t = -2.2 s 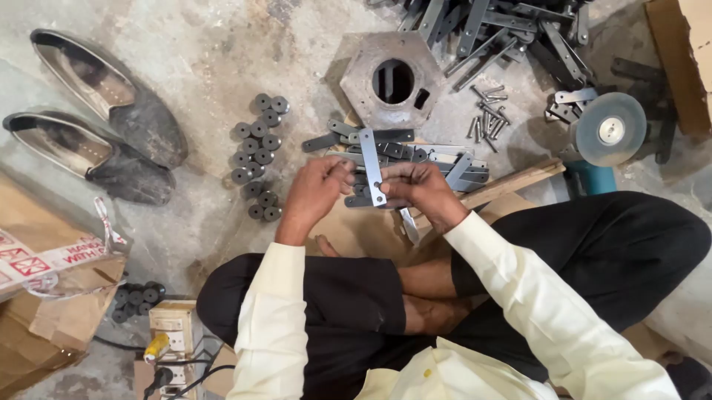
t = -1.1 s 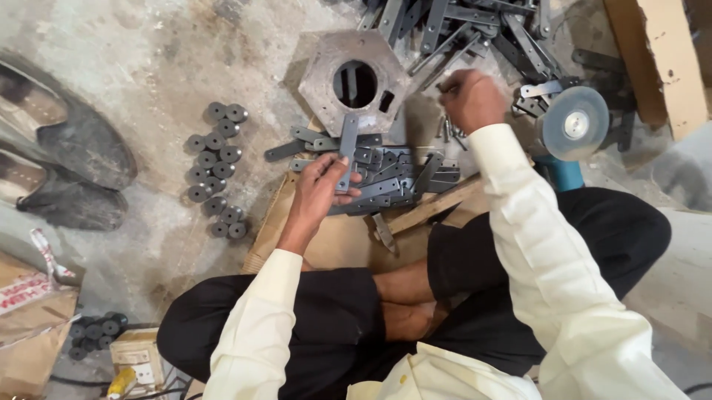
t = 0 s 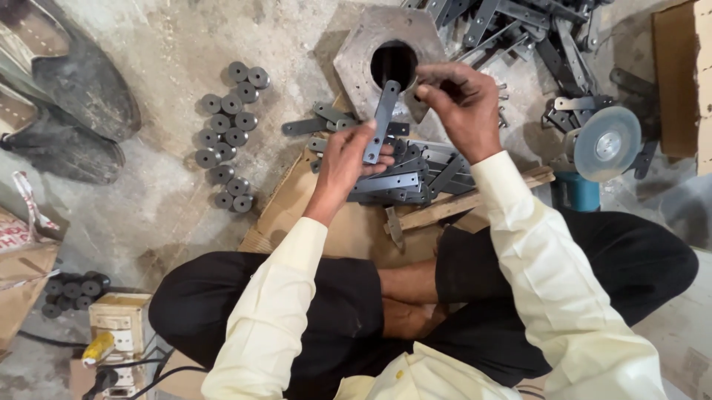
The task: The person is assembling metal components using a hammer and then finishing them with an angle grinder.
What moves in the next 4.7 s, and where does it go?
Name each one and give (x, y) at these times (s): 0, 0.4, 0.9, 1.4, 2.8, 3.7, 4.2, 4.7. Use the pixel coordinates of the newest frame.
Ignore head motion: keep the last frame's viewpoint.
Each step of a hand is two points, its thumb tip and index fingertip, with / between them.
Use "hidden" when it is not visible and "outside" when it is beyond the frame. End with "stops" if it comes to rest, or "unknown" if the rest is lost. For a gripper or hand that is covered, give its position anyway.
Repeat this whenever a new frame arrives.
wooden-handled hammer: (454, 207) (454, 207) (454, 207) (454, 207) (468, 203) (470, 82) (441, 106) (471, 156)
flat metal strip with holes: (382, 121) (380, 119) (380, 119) (369, 112) (386, 111) (386, 108) (389, 107) (381, 103)
small steel rivet pin: (416, 80) (396, 85) (389, 85) (393, 92) (402, 90) (399, 92) hidden hidden
left hand: (370, 123)/(381, 136) (375, 131)/(384, 136) (376, 131)/(386, 139) (347, 119)/(338, 109) (392, 98)/(394, 87) (385, 102)/(391, 89) (379, 107)/(391, 92) (373, 97)/(382, 77)
right hand: (420, 91)/(418, 77) (402, 76)/(407, 69) (396, 95)/(398, 90) (405, 97)/(399, 87) (442, 236)/(432, 220) (464, 95)/(476, 72) (436, 118)/(445, 100) (454, 167)/(445, 150)

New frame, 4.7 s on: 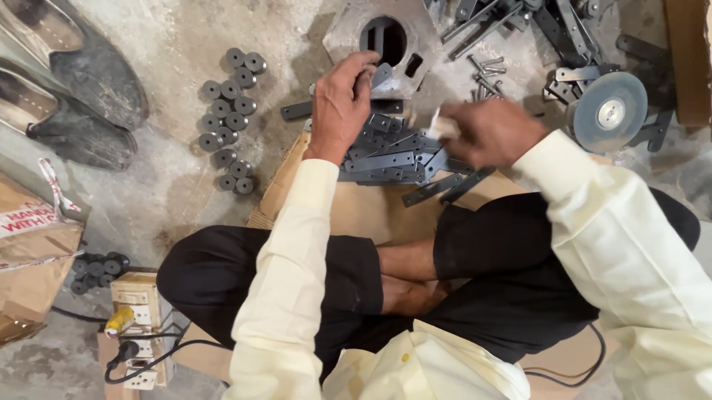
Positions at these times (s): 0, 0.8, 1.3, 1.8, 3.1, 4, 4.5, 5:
wooden-handled hammer: (467, 133) (454, 185) (437, 194) stops
flat metal strip with holes: (374, 81) (367, 83) (412, 123) (424, 133) (361, 109) (361, 104) (362, 104) (376, 79)
left hand: (365, 75)/(373, 54) (365, 87)/(342, 90) (401, 123)/(390, 131) (407, 152)/(406, 145) (349, 119)/(351, 115) (352, 109)/(355, 112) (352, 110)/(355, 113) (359, 84)/(367, 80)
right hand: (449, 144)/(440, 128) (401, 206)/(396, 185) (418, 118)/(402, 118) (422, 126)/(406, 126) (523, 111)/(529, 106) (392, 78)/(392, 65) (386, 95)/(383, 82) (413, 173)/(411, 166)

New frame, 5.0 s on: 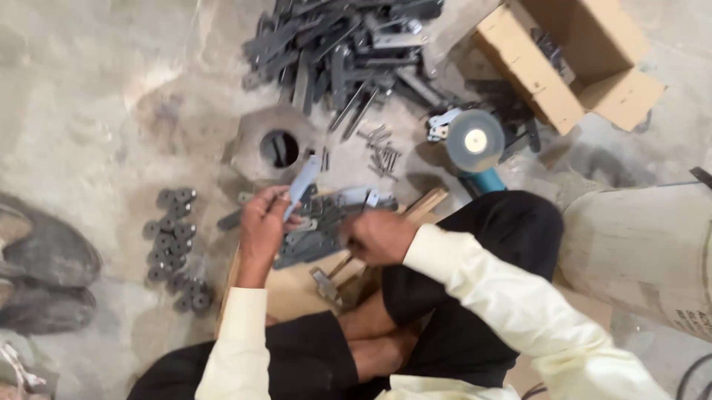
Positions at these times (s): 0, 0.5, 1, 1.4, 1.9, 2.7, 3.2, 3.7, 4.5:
flat metal strip with holes: (300, 187) (503, 124) hidden hidden hidden hidden hidden hidden hidden
flat metal strip with holes: hidden hidden hidden hidden hidden (333, 256) (309, 237) (305, 234) (300, 238)
small steel rivet pin: hidden hidden hidden (353, 260) (355, 239) (347, 224) (342, 215) (324, 196) (294, 209)
left hand: (288, 195)/(295, 190) (497, 115)/(493, 113) (334, 187)/(336, 175) (269, 277)/(267, 271) (314, 290)/(297, 261) (305, 257)/(314, 252) (305, 249)/(314, 245) (304, 246)/(314, 244) (301, 247)/(308, 241)
right hand: (354, 249)/(350, 244) (366, 272)/(363, 265) (362, 281)/(358, 272) (359, 246)/(356, 244) (364, 236)/(367, 231) (335, 263)/(342, 265) (358, 205)/(349, 194) (328, 190)/(332, 178) (301, 204)/(302, 197)

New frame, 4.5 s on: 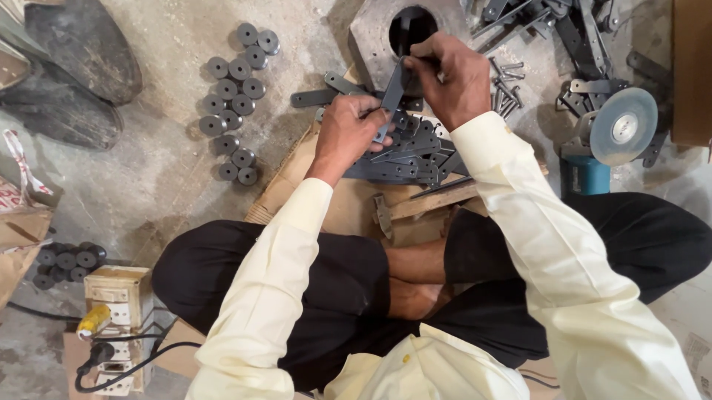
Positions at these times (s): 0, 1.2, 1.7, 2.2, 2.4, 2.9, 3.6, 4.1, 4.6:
wooden-handled hammer: (447, 197) (447, 197) (447, 197) (447, 197) (447, 197) (453, 190) (478, 89) (472, 72) (481, 65)
flat metal strip with holes: (389, 100) (382, 84) (383, 83) (404, 86) (402, 87) (400, 81) stops
small steel rivet pin: (403, 60) (421, 59) (413, 67) (413, 69) (413, 69) (413, 62) stops
left hand: (386, 111)/(391, 109) (362, 85)/(362, 76) (360, 86)/(360, 74) (402, 78)/(408, 60) (402, 74)/(406, 61) (404, 71)/(405, 62) (390, 71)/(405, 59) stops
right hand: (413, 57)/(421, 48) (426, 60)/(428, 46) (420, 79)/(419, 70) (423, 81)/(418, 69) (420, 125)/(424, 105) (430, 214)/(411, 194) (480, 102)/(481, 70) (478, 86)/(476, 47) (468, 89)/(485, 47)

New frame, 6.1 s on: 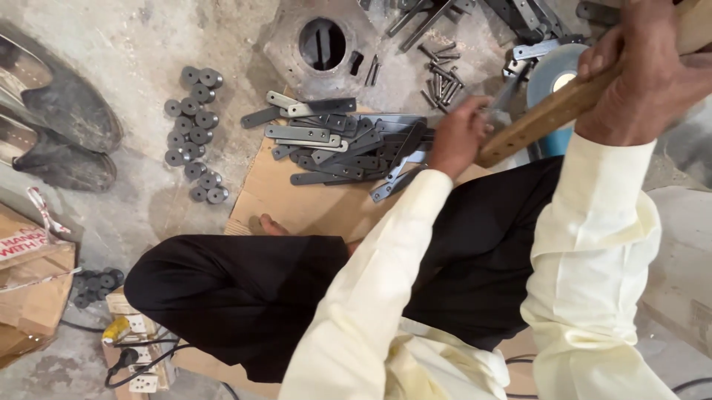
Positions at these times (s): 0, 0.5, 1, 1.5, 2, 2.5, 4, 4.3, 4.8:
wooden-handled hammer: (584, 91) (587, 43) (497, 51) (347, 59) (332, 60) (356, 82) (359, 63) (418, 75) (405, 156)
flat metal strip with holes: (506, 91) (461, 79) stops
flat metal strip with holes: hidden hidden (367, 136) (323, 105) (323, 102) (312, 99) (319, 91) (324, 94) (321, 87)
small steel rivet pin: hidden (506, 15) (442, 53) hidden hidden hidden (330, 72) (335, 70) (334, 62)
left hand: (485, 115)/(492, 101) (421, 147)/(412, 126) (365, 124)/(358, 117) (317, 110)/(313, 92) (320, 107)/(316, 105) (320, 92)/(306, 86) (324, 82)/(321, 71) (321, 94)/(299, 106) (312, 99)/(320, 112)
right hand: (629, 13)/(616, 33) (537, 43)/(561, 69) (461, 52)/(466, 41) (347, 69)/(353, 50) (345, 72)/(344, 53) (349, 83)/(337, 68) (367, 73)/(377, 51) (410, 44)/(413, 21) (410, 196)/(423, 164)

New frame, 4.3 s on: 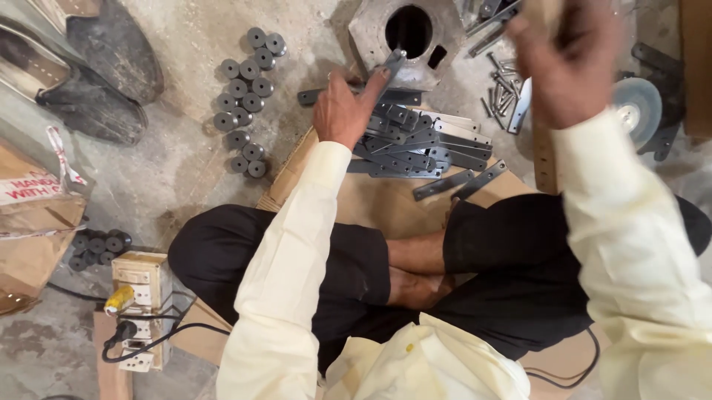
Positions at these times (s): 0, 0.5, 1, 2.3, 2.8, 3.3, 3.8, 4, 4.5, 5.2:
wooden-handled hammer: (543, 67) (491, 149) (464, 90) (447, 107) (441, 94) (424, 99) (462, 87) (444, 109) (376, 212) (288, 192)
flat metal strip with holes: (384, 76) (381, 69) (379, 63) (380, 59) (379, 56) (378, 57) (381, 52) (383, 51) outside (153, 22)
small steel rivet pin: (402, 53) (401, 45) hidden hidden hidden hidden (397, 29) (399, 28) (312, 7) outside
left hand: (384, 75)/(352, 83) (371, 78)/(372, 94) (374, 68)/(372, 82) (374, 68)/(375, 87) (372, 68)/(374, 89) (371, 67)/(372, 87) (374, 64)/(376, 87) (376, 65)/(378, 90) outside outside/(168, 12)
right hand: (526, 36)/(531, 14) (474, 192)/(488, 161) (457, 133)/(470, 109) (444, 140)/(465, 132) (447, 140)/(467, 133) (437, 151)/(459, 138) (451, 142)/(468, 139) (442, 141)/(461, 148) (413, 240)/(412, 205) (231, 114)/(215, 86)

